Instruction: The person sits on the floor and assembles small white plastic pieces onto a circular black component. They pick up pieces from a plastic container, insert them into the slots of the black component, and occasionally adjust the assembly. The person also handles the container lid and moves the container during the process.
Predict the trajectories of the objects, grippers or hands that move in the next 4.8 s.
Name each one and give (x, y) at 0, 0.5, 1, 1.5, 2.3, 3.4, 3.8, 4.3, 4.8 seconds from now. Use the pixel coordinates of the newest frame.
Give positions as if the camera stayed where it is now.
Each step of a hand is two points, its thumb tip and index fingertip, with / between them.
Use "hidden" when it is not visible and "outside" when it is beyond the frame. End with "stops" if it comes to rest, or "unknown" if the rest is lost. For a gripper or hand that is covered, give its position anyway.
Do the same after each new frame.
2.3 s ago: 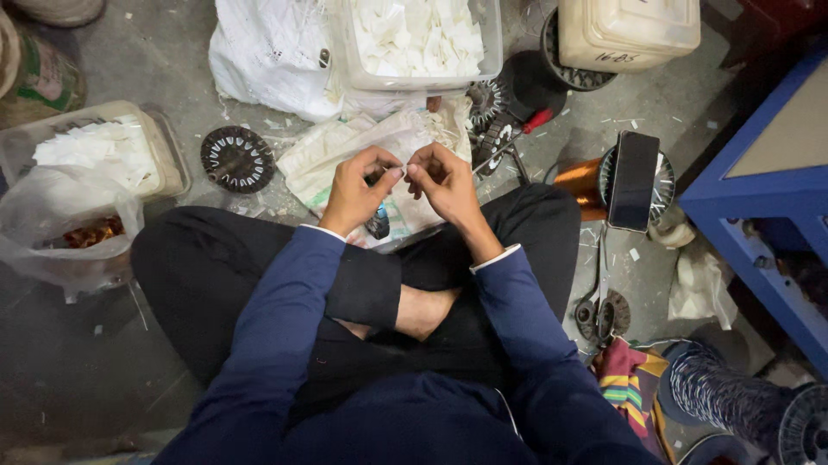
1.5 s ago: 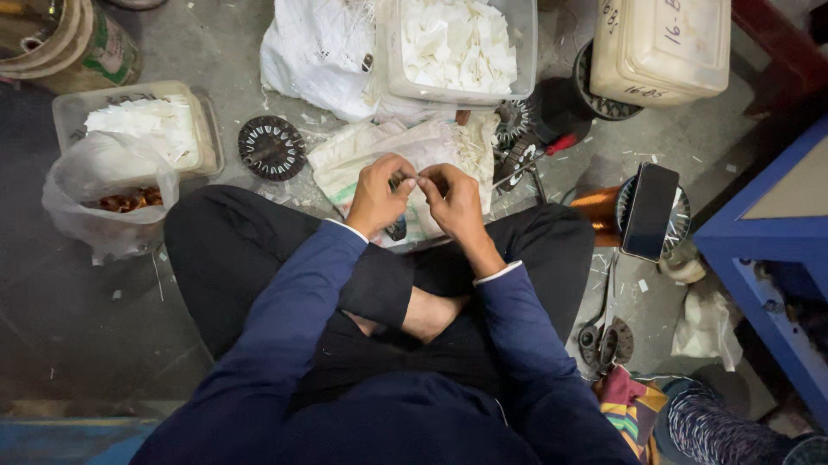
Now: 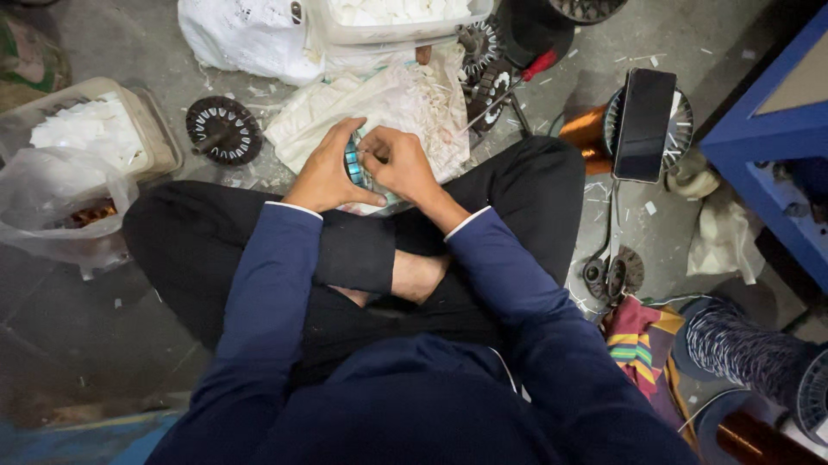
black and teal slotted stator: (354, 163) (357, 159) (387, 183) (544, 305) (547, 334) (547, 334) hidden hidden hidden
clear plastic container of white pieces: (404, 15) (404, 15) (404, 15) (404, 15) (404, 15) (404, 15) (404, 15) outside outside
left hand: (379, 203)/(361, 119) (383, 202)/(357, 108) (388, 202)/(379, 108) (436, 250)/(441, 163) (397, 165)/(394, 143) (392, 148)/(383, 128) (341, 83)/(302, 53) outside outside
right hand: (364, 158)/(364, 148) (365, 157)/(366, 151) (379, 247)/(400, 158) (546, 370)/(542, 267) (591, 163)/(626, 149) outside outside outside outside

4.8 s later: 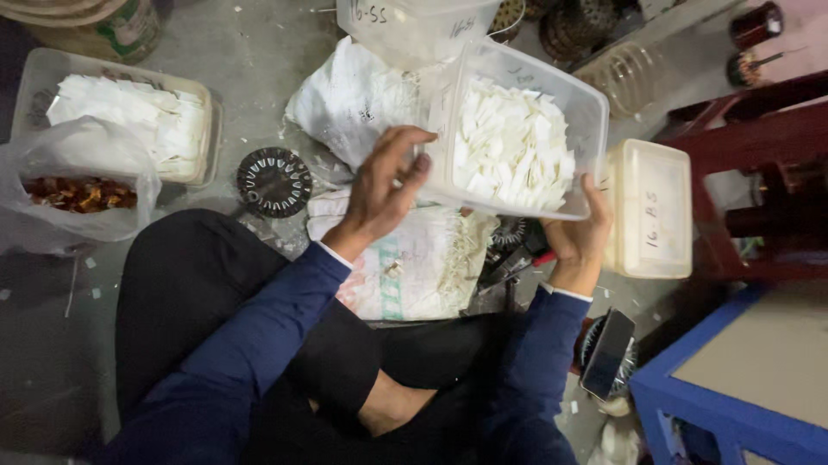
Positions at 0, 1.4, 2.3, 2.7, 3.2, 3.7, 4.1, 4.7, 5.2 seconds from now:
clear plastic container of white pieces: (517, 136) (449, 279) (448, 283) (448, 290) (414, 266) (426, 265) (496, 450) stops
clear lid marked 14 BC: (437, 119) (457, 257) (456, 272) (454, 279) (417, 256) (428, 261) (491, 422) stops
thin plastic bag of copper pieces: (75, 187) (75, 187) (75, 187) (75, 187) (75, 187) (126, 173) (207, 191) (354, 274) (441, 209)
left hand: (429, 160)/(426, 133) (398, 189)/(431, 184) (412, 225)/(430, 185) (412, 259)/(401, 210) (363, 236)/(344, 201) (3, 216)/outside (36, 351)/outside (410, 437)/(389, 366) (451, 302)/(443, 305)
right hand: (593, 178)/(567, 163) (533, 286)/(539, 291) (544, 270)/(539, 258) (543, 268)/(552, 254) (465, 301)/(475, 257) (461, 294)/(499, 270) outside outside (414, 298)/(421, 285)

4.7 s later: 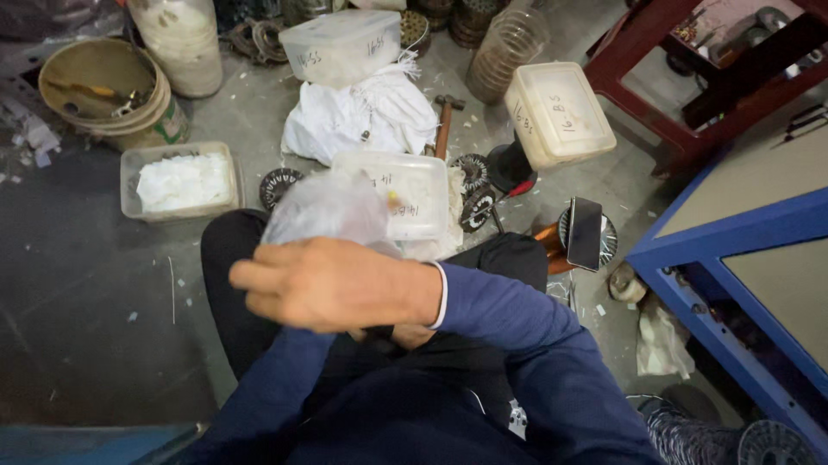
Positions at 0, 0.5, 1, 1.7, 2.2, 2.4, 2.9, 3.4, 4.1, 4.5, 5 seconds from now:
clear plastic container of white pieces: (399, 200) (399, 200) (399, 200) (399, 200) (399, 200) (399, 200) (399, 200) (399, 200) (399, 200) (360, 168) (363, 168)
clear lid marked 14 BC: (396, 196) (396, 196) (396, 196) (396, 196) (396, 196) (396, 196) (396, 196) (396, 196) (396, 196) (361, 167) (364, 163)
thin plastic bag of copper pieces: (330, 217) (386, 168) (352, 257) (346, 302) (367, 334) (373, 343) (370, 312) (419, 167) hidden hidden hidden
left hand: (375, 264)/(343, 215) (358, 152)/(356, 159) (357, 262)/(342, 256) (344, 272)/(339, 267) (359, 312)/(366, 285) (370, 322)/(379, 304) (379, 308)/(387, 280) (334, 278)/(313, 240) (372, 228)/(366, 202) (344, 212)/(330, 225) (340, 201)/(338, 221)
right hand: (283, 319)/(275, 297) (367, 205)/(371, 198) (375, 232)/(375, 252) (359, 299)/(356, 290) (387, 267)/(387, 267) (402, 249)/(406, 250) (368, 290)/(374, 284) (446, 134)/(422, 127) (394, 222)/(381, 215) (413, 209)/(438, 194) (424, 205)/(429, 210)

